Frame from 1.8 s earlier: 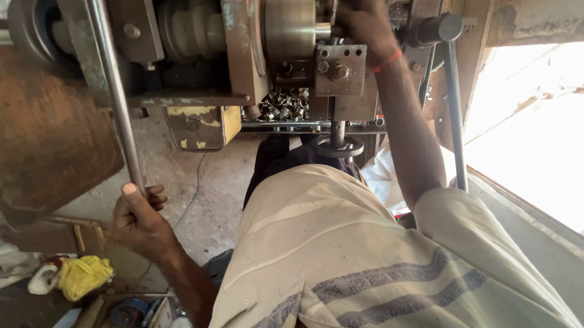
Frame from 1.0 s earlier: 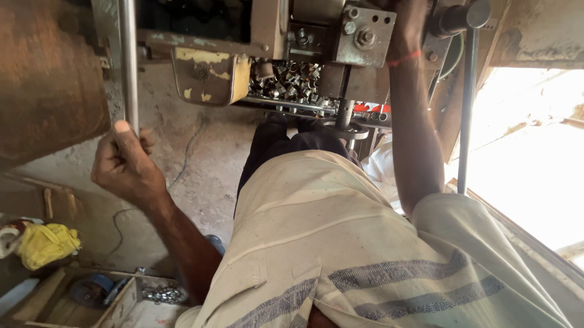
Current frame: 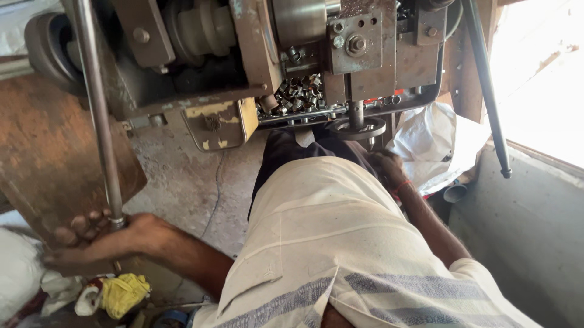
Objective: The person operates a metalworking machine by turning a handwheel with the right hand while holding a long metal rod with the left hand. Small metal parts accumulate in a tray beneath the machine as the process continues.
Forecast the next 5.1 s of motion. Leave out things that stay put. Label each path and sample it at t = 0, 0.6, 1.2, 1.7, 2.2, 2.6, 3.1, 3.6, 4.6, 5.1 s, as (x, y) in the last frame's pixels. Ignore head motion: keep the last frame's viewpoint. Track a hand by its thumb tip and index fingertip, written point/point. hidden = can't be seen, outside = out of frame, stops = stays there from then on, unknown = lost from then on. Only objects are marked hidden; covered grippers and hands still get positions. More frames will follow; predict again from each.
long metal lever rod: (99, 109) (83, 72) (60, 90) (61, 91) (63, 97) (63, 98) (64, 100) (65, 98) stops
round metal handwheel: (357, 127) (367, 115) (366, 117) (365, 117) (364, 121) (365, 113) (364, 124) (364, 111) (363, 115) (362, 116)
left hand: (47, 262)/(81, 240) (24, 236)/(46, 212) outside outside outside outside outside outside outside outside
right hand: (370, 154)/(366, 154) (329, 128)/(326, 127) (324, 134)/(319, 138) (354, 154)/(348, 156) (332, 146)/(333, 157) (354, 148)/(351, 158) (373, 144)/(369, 134) (343, 148)/(344, 155) (400, 135)/(378, 156) (401, 129)/(385, 157)

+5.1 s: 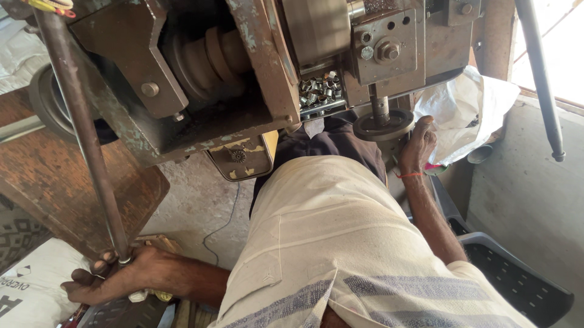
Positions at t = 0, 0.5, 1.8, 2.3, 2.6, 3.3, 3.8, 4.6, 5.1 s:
long metal lever rod: (88, 137) (85, 138) (87, 133) (84, 134) (84, 130) (85, 125) (68, 131) (76, 131) (78, 136)
left hand: (68, 293)/(65, 278) (64, 293)/(79, 275) (63, 290)/(64, 271) (64, 290)/(77, 270) (64, 289)/(57, 276) (58, 290)/(67, 268) (45, 290)/(67, 273) (44, 291)/(63, 267) (50, 293)/(62, 270)
right hand: (429, 116)/(412, 144) (357, 136)/(358, 137) (388, 131)/(383, 125) (416, 125)/(390, 140) (427, 122)/(400, 142) (393, 128)/(381, 146) (366, 146)/(362, 147) (382, 125)/(378, 120) (411, 122)/(384, 136)

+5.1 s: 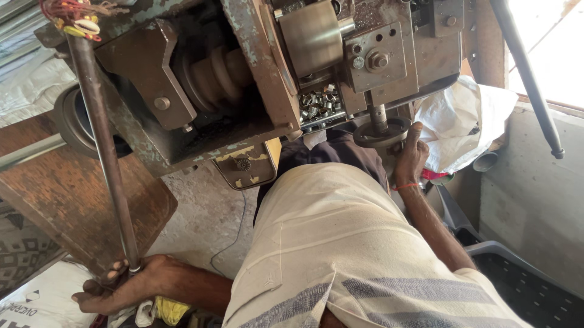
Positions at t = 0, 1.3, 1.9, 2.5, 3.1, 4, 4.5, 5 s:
left hand: (79, 302)/(89, 279) (79, 299)/(97, 277) (77, 298)/(94, 275) (78, 298)/(78, 282) (76, 298)/(92, 280) (90, 296)/(107, 279) (73, 298)/(88, 278) (77, 298)/(78, 280)
right hand: (421, 127)/(394, 143) (366, 152)/(365, 151) (388, 142)/(381, 136) (423, 125)/(400, 147) (417, 124)/(398, 148) (378, 139)/(377, 133) (374, 139)/(373, 134) (421, 125)/(399, 150)

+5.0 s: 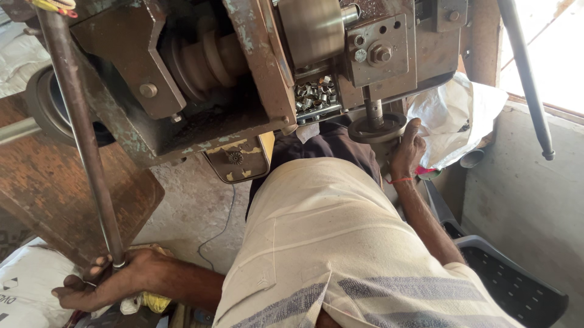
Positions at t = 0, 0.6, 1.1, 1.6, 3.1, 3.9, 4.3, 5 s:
left hand: (61, 297)/(61, 277) (62, 296)/(72, 277) (61, 297)/(80, 277) (57, 296)/(69, 275) (60, 295)/(72, 274) (60, 295)/(66, 275) (63, 297)/(56, 283) (63, 296)/(56, 285)
right hand: (419, 121)/(396, 145) (361, 137)/(358, 144) (364, 145)/(357, 145) (369, 137)/(366, 136) (360, 131)/(360, 135) (359, 145)/(357, 144) (355, 141)/(357, 141) (423, 114)/(407, 140)

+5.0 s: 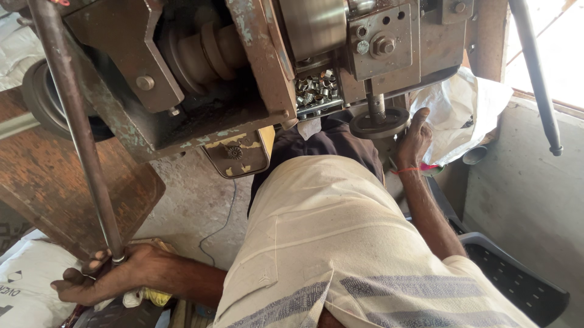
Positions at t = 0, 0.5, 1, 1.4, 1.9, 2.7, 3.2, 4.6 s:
left hand: (62, 290)/(55, 278) (60, 289)/(69, 268) (68, 288)/(87, 271) (61, 290)/(60, 271) (60, 290)/(61, 273) (63, 287)/(71, 268) (75, 285)/(87, 267) (67, 290)/(66, 266)
right hand: (428, 110)/(410, 137) (376, 130)/(374, 126) (373, 126)/(373, 123) (383, 128)/(378, 123) (419, 120)/(395, 137) (356, 134)/(358, 132) (370, 132)/(371, 123) (430, 111)/(403, 130)

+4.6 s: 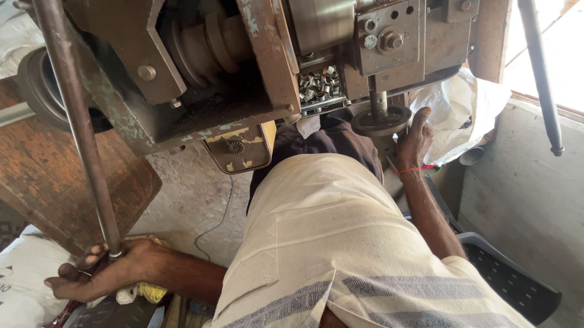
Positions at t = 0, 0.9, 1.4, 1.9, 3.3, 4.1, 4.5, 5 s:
left hand: (59, 288)/(59, 263) (61, 287)/(83, 269) (55, 288)/(64, 265) (54, 286)/(55, 266) (60, 288)/(71, 264) (56, 285)/(65, 266) (59, 287)/(55, 270) (59, 286)/(61, 269)
right hand: (431, 111)/(403, 129) (374, 123)/(373, 126) (381, 125)/(376, 120) (426, 114)/(399, 129) (363, 133)/(364, 131) (421, 115)/(397, 129) (430, 108)/(403, 122) (387, 126)/(382, 123)

